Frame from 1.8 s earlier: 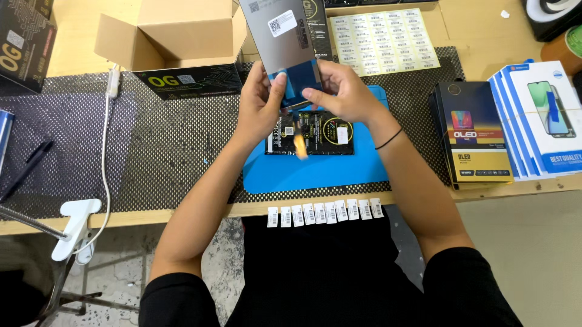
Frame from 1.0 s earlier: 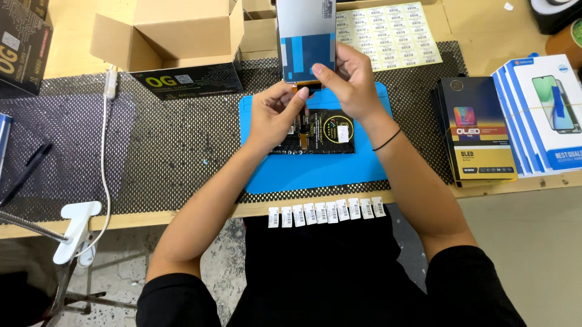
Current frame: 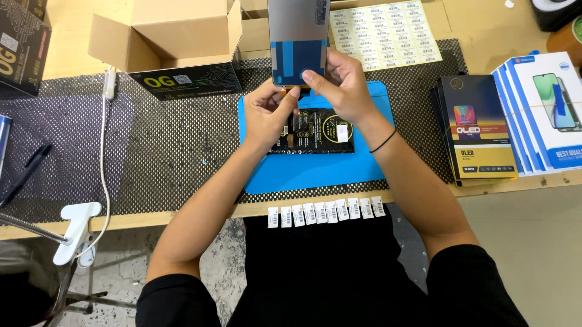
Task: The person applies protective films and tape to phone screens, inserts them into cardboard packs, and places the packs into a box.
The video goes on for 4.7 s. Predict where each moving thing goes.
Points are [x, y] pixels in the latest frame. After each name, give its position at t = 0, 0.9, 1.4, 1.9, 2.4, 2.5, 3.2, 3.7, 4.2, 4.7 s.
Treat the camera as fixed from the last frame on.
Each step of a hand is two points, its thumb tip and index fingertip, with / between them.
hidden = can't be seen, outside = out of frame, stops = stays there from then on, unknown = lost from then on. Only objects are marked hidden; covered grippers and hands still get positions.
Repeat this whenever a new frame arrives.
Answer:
phone screen with flex cable: [299, 32] [319, 23] [344, 20] [348, 20] [343, 27] [341, 29] [328, 31] [286, 36] [281, 78] [298, 105]
left hand: [297, 91]/[300, 93] [311, 99]/[312, 90] [323, 114]/[315, 94] [333, 134]/[326, 123] [336, 152]/[334, 139] [336, 149]/[332, 140] [328, 122]/[321, 122] [296, 105]/[305, 97] [295, 110]/[296, 105] [298, 110]/[301, 99]
right hand: [304, 73]/[299, 61] [321, 57]/[322, 57] [345, 39]/[342, 35] [350, 37]/[346, 32] [348, 39]/[347, 43] [345, 42]/[346, 47] [333, 50]/[329, 49] [311, 67]/[312, 79] [314, 88]/[301, 111] [293, 104]/[300, 82]

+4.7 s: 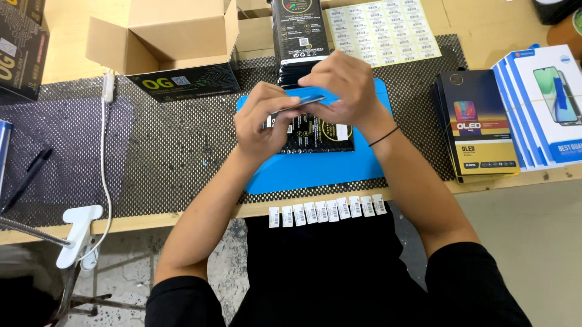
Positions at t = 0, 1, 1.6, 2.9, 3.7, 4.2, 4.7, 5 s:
phone screen with flex cable: [296, 105] [278, 92] [305, 41] [322, 73] [276, 37] [276, 33] stops
clear printed protective film: hidden [278, 92] [305, 41] [322, 71] [288, 63] [296, 70] [309, 75] [321, 75]
left hand: [297, 110]/[299, 100] [245, 79]/[258, 69] [269, 73]/[275, 73] [327, 116]/[323, 95] [299, 91]/[286, 72] [298, 91]/[284, 73] [296, 88]/[283, 70] [297, 86]/[283, 69]
right hand: [292, 105]/[298, 82] [297, 123]/[309, 112] [361, 30]/[360, 25] [332, 39]/[333, 40] [310, 75]/[309, 77] [330, 73]/[330, 77] [355, 62]/[354, 65] [368, 55]/[364, 57]

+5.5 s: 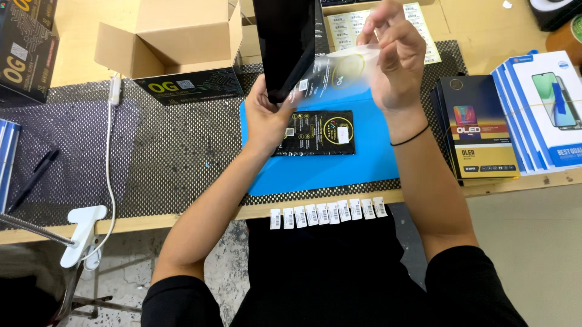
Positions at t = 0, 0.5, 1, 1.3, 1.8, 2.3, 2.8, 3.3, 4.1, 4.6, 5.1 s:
phone screen with flex cable: [286, 40] [285, 41] [288, 41] [290, 40] [289, 40] [287, 41] [281, 41] [280, 43] [282, 44] [314, 60] [324, 66]
clear printed protective film: [335, 74] [340, 69] [345, 71] [346, 71] [348, 69] [345, 71] [287, 90] [268, 128] [270, 119] [321, 75] [333, 68]
left hand: [301, 92]/[289, 73] [303, 94]/[288, 66] [304, 96]/[289, 67] [304, 99]/[290, 68] [305, 99]/[291, 71] [302, 99]/[288, 70] [294, 91]/[283, 63] [300, 96]/[283, 62] [294, 96]/[284, 70] [311, 109]/[308, 86] [316, 114]/[316, 92]
right hand: [386, 49]/[380, 52] [400, 29]/[389, 41] [405, 31]/[392, 35] [406, 30]/[393, 35] [404, 31]/[392, 34] [404, 32]/[390, 37] [279, 129]/[287, 127] [251, 181]/[258, 178] [259, 168]/[265, 164] [347, 58]/[350, 61] [372, 20]/[366, 31]

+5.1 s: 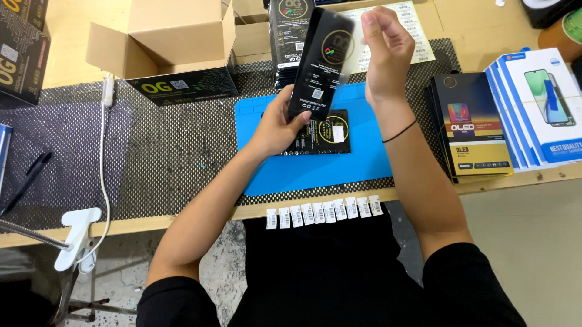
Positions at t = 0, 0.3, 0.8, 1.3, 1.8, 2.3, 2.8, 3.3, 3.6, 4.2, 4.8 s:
right hand: [366, 17]/[360, 28] [367, 17]/[362, 15] [372, 17]/[367, 13] [369, 18]/[362, 17] [367, 16]/[361, 16] [361, 19]/[357, 22] stops

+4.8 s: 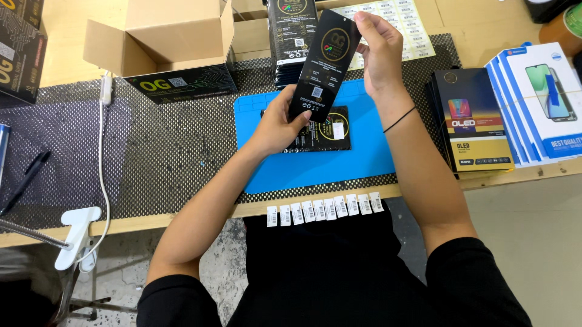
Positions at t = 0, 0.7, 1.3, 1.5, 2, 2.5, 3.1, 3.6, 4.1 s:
phone screen with flex cable: [324, 65] [324, 65] [323, 64] [315, 56] [323, 59] [329, 65] [338, 70] [304, 70] [291, 48]
clear printed protective film: [326, 65] [326, 65] [323, 64] [315, 56] [323, 59] [329, 65] [338, 70] hidden hidden
left hand: [311, 112]/[312, 91] [311, 113]/[313, 91] [310, 111]/[311, 92] [306, 106]/[304, 86] [310, 107]/[310, 87] [317, 112]/[318, 88] [315, 124]/[323, 98] [292, 95]/[325, 90] [296, 92]/[297, 76]
right hand: [358, 17]/[353, 19] [358, 16]/[355, 20] [366, 13]/[360, 14] [350, 20]/[332, 22] [328, 44]/[336, 61] [353, 17]/[340, 52] [352, 37]/[321, 24] [325, 54]/[323, 59] [302, 84]/[297, 76]

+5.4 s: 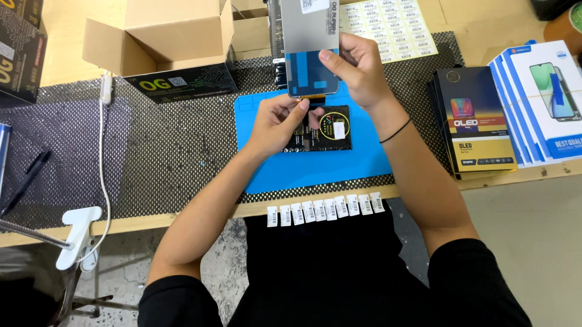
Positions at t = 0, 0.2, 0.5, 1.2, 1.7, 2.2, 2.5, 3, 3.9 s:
phone screen with flex cable: [311, 38] [303, 42] [297, 43] [350, 26] [357, 26] [335, 32] [332, 32] [307, 42] [291, 79]
left hand: [306, 104]/[315, 111] [309, 104]/[314, 109] [313, 105]/[310, 90] [330, 122]/[324, 97] [339, 146]/[338, 141] [335, 142]/[335, 131] [333, 139]/[330, 128] [274, 84]/[254, 54] [290, 91]/[283, 70]
right hand: [320, 52]/[321, 61] [313, 57]/[325, 70] [307, 64]/[297, 49] [363, 18]/[358, 29] [368, 15]/[380, 39] [343, 30]/[336, 34] [342, 32]/[335, 38] [318, 61]/[321, 67] [370, 210]/[372, 199]

